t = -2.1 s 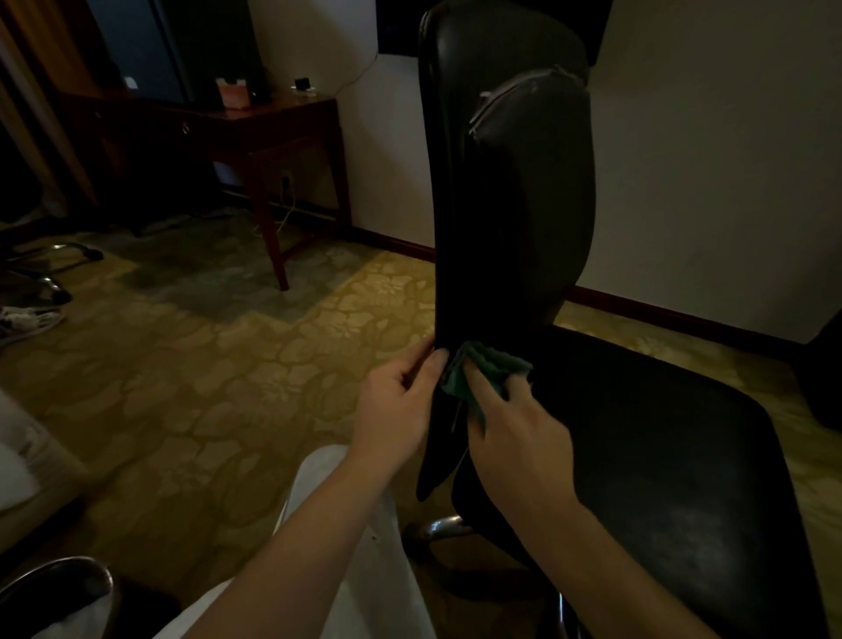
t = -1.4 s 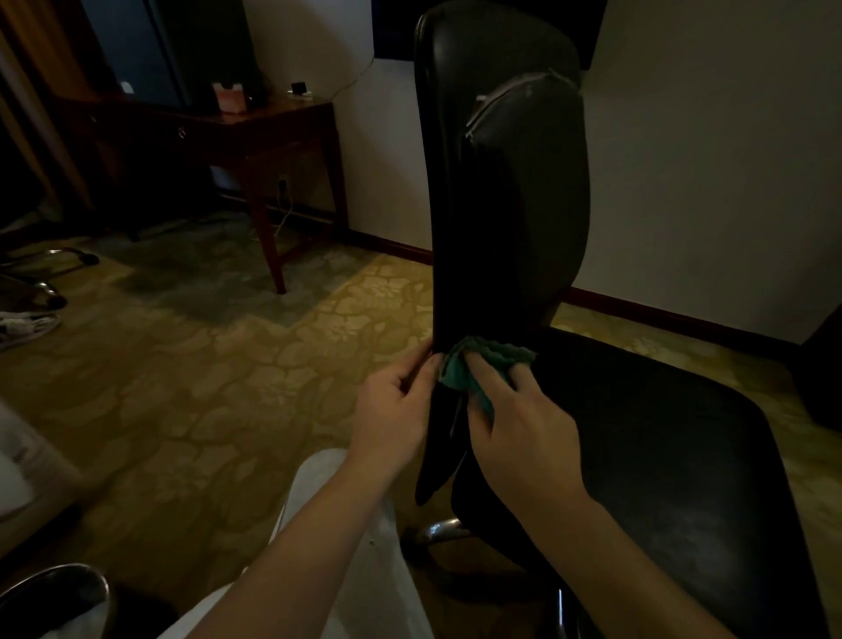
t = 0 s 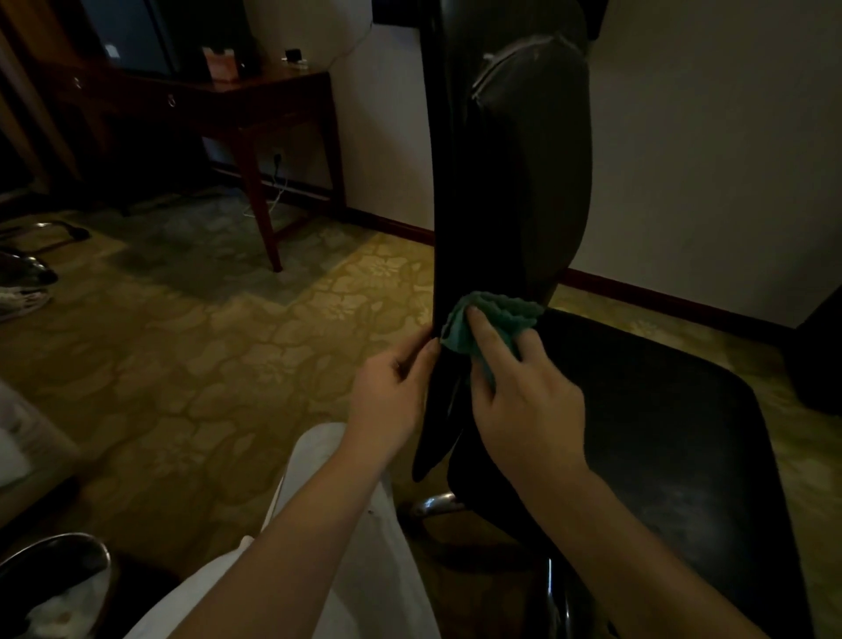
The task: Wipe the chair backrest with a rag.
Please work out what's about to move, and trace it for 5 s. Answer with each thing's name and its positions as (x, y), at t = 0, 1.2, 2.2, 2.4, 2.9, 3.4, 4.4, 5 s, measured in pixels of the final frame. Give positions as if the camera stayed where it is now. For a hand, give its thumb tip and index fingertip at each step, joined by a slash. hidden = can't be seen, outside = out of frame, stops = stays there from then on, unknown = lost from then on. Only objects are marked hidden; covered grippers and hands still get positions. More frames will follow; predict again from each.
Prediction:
teal cleaning rag: (488, 325) (489, 354) (491, 386) (477, 361) (487, 339) (479, 395) (473, 432) (479, 456)
left hand: (433, 340)/(440, 318) (425, 365)/(448, 391) (429, 394)/(448, 362) (430, 393)/(450, 360) (432, 396)/(444, 366) (429, 396)/(447, 363) (426, 399)/(446, 366) (418, 408)/(434, 367)
right hand: (477, 360)/(483, 310) (475, 391)/(480, 344) (476, 420)/(483, 368) (461, 398)/(467, 349) (473, 374)/(478, 321) (476, 419)/(474, 378) (460, 472)/(461, 422) (472, 479)/(468, 432)

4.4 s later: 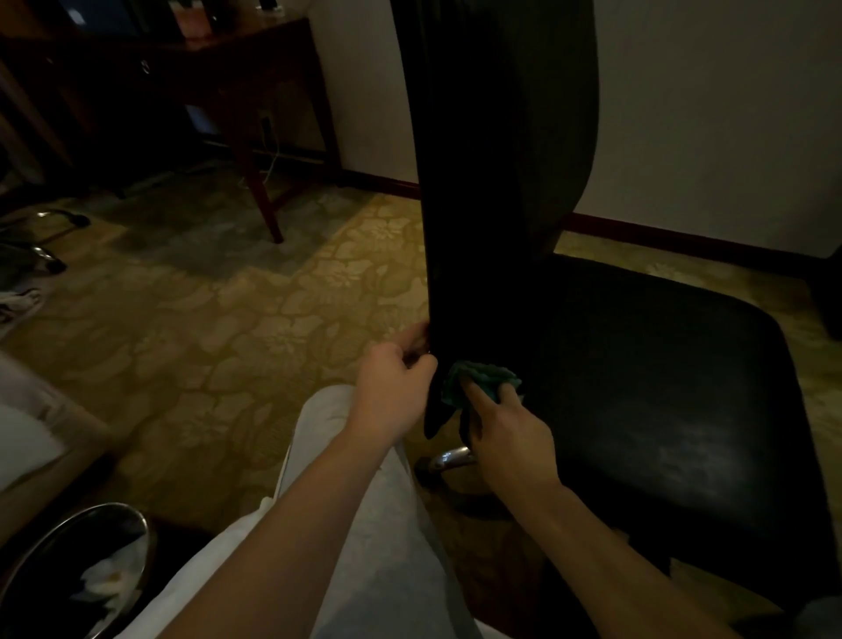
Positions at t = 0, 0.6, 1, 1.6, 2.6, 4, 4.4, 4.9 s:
teal cleaning rag: (480, 385) (489, 409) (473, 352) (484, 356) (481, 420) (493, 404) (520, 368) (548, 186)
left hand: (428, 354)/(446, 317) (421, 363)/(434, 320) (426, 352)/(438, 328) (433, 371)/(437, 331) (431, 369)/(436, 330) (445, 359)/(442, 325) (455, 333)/(453, 308) (431, 207)/(425, 194)
right hand: (469, 425)/(468, 376) (482, 431)/(476, 385) (464, 387)/(462, 338) (475, 383)/(477, 336) (480, 435)/(475, 401) (490, 425)/(482, 389) (518, 367)/(512, 338) (543, 184)/(552, 110)

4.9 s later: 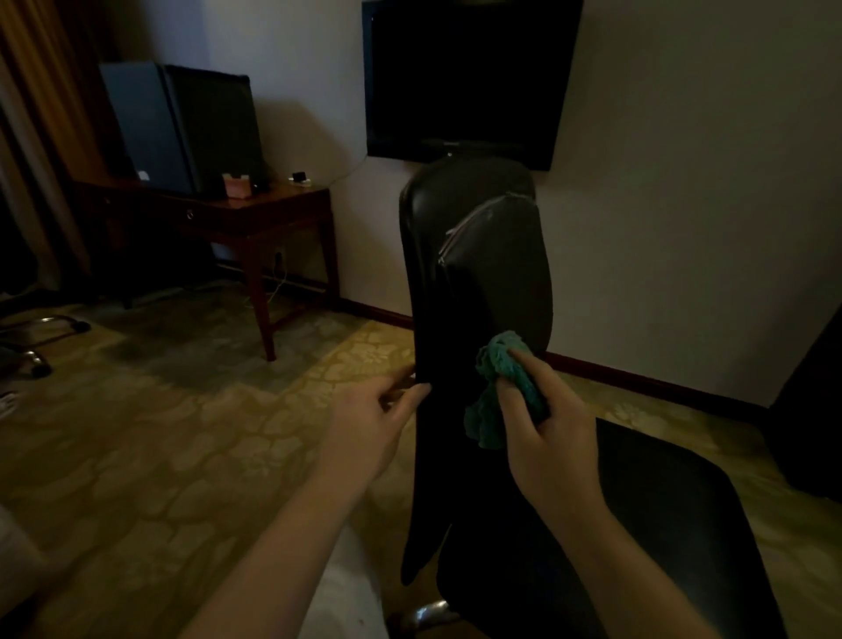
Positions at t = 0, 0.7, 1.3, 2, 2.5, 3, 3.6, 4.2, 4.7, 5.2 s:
teal cleaning rag: (504, 387) (463, 227) (450, 234) (473, 224) (471, 222) (462, 227) (461, 232) (473, 222) (464, 224) (463, 222)
black leather swivel chair: (513, 428) (492, 332) (488, 301) (490, 305) (492, 308) (500, 313) (496, 306) stops
left hand: (423, 385)/(419, 372) (426, 212)/(429, 204) (413, 214)/(425, 217) (414, 212)/(425, 209) (417, 203)/(429, 199) (434, 160)/(426, 182) (425, 164)/(420, 185) (450, 161)/(425, 178) (447, 160)/(423, 169) (445, 159)/(423, 169)
right hand: (501, 385)/(504, 342) (458, 269)/(447, 218) (450, 262)/(437, 236) (474, 245)/(465, 213) (472, 246)/(465, 212) (463, 252)/(457, 218) (461, 254)/(452, 226) (474, 254)/(466, 215) (466, 252)/(452, 221) (467, 247)/(455, 219)

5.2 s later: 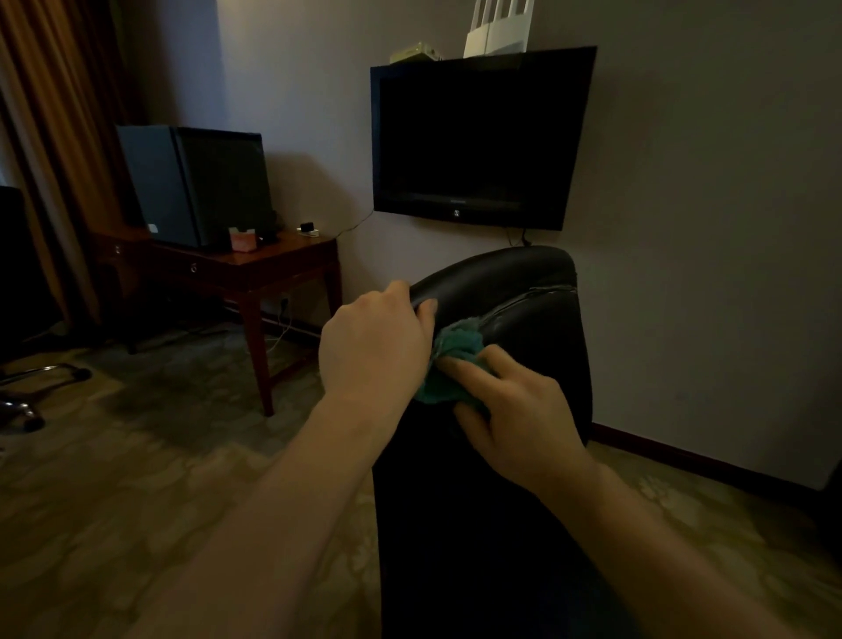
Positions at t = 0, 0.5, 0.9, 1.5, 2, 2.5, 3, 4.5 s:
teal cleaning rag: (451, 362) (466, 340) (484, 323) (480, 320) (507, 311) (490, 321) (470, 347) (520, 305)
black leather swivel chair: (487, 480) (485, 465) (487, 464) (494, 457) (502, 443) (509, 440) (490, 449) (495, 428)
left hand: (429, 288)/(405, 291) (430, 283)/(407, 291) (431, 281)/(409, 287) (437, 276)/(420, 282) (444, 273)/(426, 274) (480, 268)/(451, 270) (474, 278)/(438, 277) (475, 265)/(439, 276)
right hand: (455, 398)/(442, 354) (465, 372)/(458, 337) (485, 342)/(480, 306) (478, 348)/(471, 312) (510, 333)/(501, 298) (491, 355)/(481, 318) (474, 383)/(460, 344) (521, 328)/(518, 296)

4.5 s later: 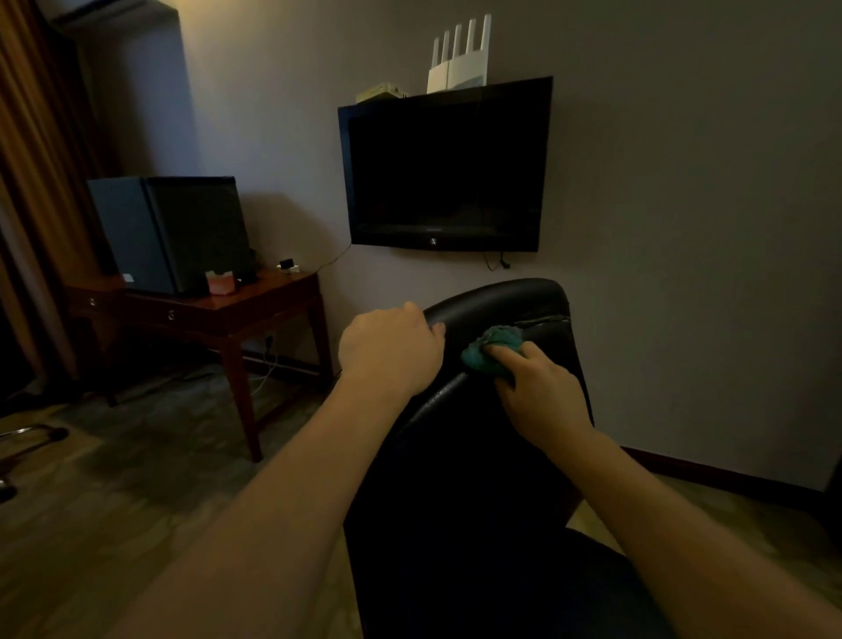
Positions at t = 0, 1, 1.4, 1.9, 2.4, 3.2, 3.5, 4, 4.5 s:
teal cleaning rag: (492, 349) (476, 358) (477, 359) (478, 355) (493, 343) (511, 331) (520, 332) (537, 331) (533, 331)
black leather swivel chair: (474, 490) (474, 490) (475, 487) (484, 478) (491, 469) (503, 460) stops
left hand: (440, 315)/(404, 328) (443, 310)/(409, 320) (444, 312)/(410, 319) (454, 308)/(422, 312) (462, 304)/(430, 308) (475, 298)/(445, 301) stops
right hand: (495, 373)/(489, 339) (476, 382)/(471, 353) (481, 386)/(475, 352) (480, 383)/(473, 351) (494, 362)/(489, 334) (508, 348)/(504, 322) (520, 347)/(515, 321) (536, 343)/(532, 315) (532, 345)/(528, 317)

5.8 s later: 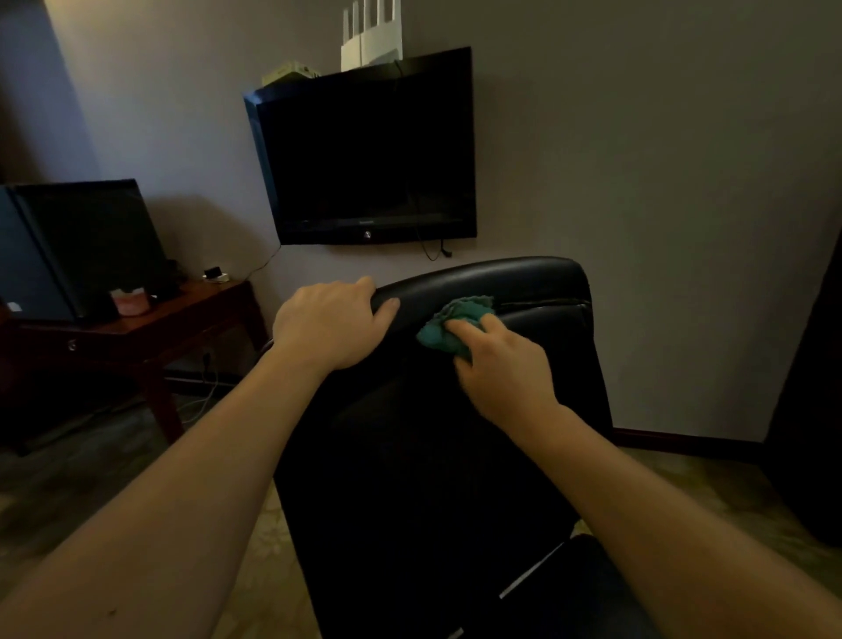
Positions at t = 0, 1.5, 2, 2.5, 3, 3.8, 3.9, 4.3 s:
teal cleaning rag: (455, 325) (536, 314) (559, 374) (523, 321) (542, 324) (585, 318) (607, 320) (679, 323)
black leather swivel chair: (445, 477) (464, 470) (484, 482) (485, 464) (471, 440) (533, 446) (562, 453) (653, 476)
left hand: (397, 295)/(366, 301) (419, 283)/(392, 294) (447, 327)/(424, 280) (526, 332)/(530, 353) (531, 333)/(534, 320) (612, 356)/(594, 310) (631, 358)/(613, 311) (703, 345)/(671, 335)
right hand: (454, 346)/(450, 310) (537, 327)/(533, 295) (559, 394)/(563, 351) (517, 361)/(530, 310) (605, 337)/(657, 310) (676, 343)/(700, 331) (707, 347)/(735, 338) (815, 380)/outside

